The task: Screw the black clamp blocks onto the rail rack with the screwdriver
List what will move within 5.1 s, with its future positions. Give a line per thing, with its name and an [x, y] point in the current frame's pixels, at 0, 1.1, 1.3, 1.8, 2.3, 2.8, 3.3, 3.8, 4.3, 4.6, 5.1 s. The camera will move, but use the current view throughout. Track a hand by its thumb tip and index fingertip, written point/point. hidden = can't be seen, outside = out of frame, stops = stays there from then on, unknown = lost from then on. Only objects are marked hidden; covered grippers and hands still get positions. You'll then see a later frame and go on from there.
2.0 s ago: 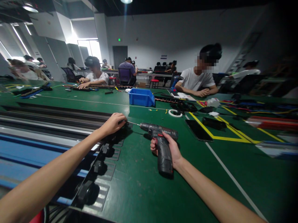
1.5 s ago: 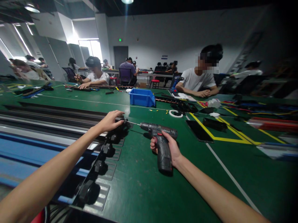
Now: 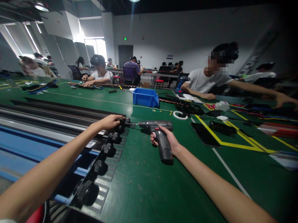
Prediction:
black and red cordless screwdriver: [162, 134] [159, 132] [159, 132] [158, 132] [161, 134] [158, 133] [158, 132] [163, 134] [165, 132] stops
left hand: [119, 122]/[126, 119] [120, 122]/[126, 119] [119, 122]/[126, 119] [120, 122]/[126, 119] [119, 122]/[125, 117] [120, 121]/[117, 123] [120, 121]/[118, 123] [120, 121]/[120, 121] [118, 119]/[116, 123] [116, 116]/[113, 121] [114, 116]/[109, 121]
right hand: [158, 126]/[155, 133] [154, 126]/[153, 132] [154, 126]/[152, 132] [153, 126]/[151, 132] [158, 126]/[155, 134] [154, 126]/[151, 132] [153, 126]/[151, 132] [160, 126]/[156, 132] [165, 125]/[159, 128] [166, 125]/[163, 125] [168, 127]/[165, 125]

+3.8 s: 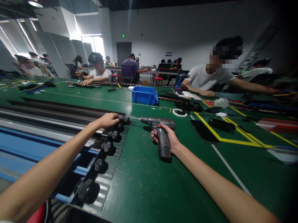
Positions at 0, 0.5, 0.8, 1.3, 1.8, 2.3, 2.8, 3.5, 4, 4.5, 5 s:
left hand: [119, 120]/[120, 120] [118, 118]/[115, 122] [115, 115]/[112, 120] [113, 114]/[109, 120] stops
right hand: [159, 124]/[155, 130] [164, 123]/[158, 125] [165, 122]/[162, 123] [167, 124]/[164, 123] [150, 123]/[149, 119] [125, 122]/[126, 121] [123, 122]/[123, 122] stops

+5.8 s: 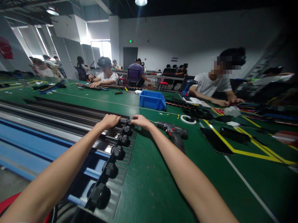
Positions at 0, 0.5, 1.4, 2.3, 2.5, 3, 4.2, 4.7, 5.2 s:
black clamp block with knob: [100, 196] hidden hidden hidden hidden hidden hidden [145, 135] [146, 133]
right hand: [131, 122]/[131, 118] outside/[72, 201] outside/[84, 199] outside/[84, 199] outside/[85, 200] outside/[83, 200] [74, 222]/[78, 202] [140, 134]/[141, 134] [142, 138]/[144, 130]

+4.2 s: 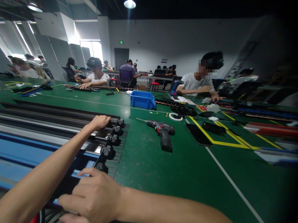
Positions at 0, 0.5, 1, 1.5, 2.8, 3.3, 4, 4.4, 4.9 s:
black clamp block with knob: hidden [135, 133] [137, 131] [141, 134] stops
right hand: outside/[64, 203] [129, 132]/[130, 132] [132, 136]/[133, 129] [143, 138]/[141, 127] [138, 135]/[141, 131] stops

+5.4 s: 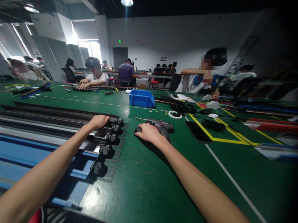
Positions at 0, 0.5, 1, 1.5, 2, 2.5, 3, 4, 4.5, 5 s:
black clamp block with knob: [139, 131] [139, 130] [139, 131] [139, 131] [139, 131] [140, 130] [162, 111] [165, 116] [165, 115] [164, 101]
right hand: [137, 133]/[139, 130] [137, 134]/[139, 130] [137, 134]/[138, 129] [137, 134]/[138, 129] [137, 134]/[139, 130] [137, 132]/[138, 128] [160, 110]/[163, 105] [162, 117]/[164, 111] [162, 117]/[164, 110] [163, 98]/[162, 98]

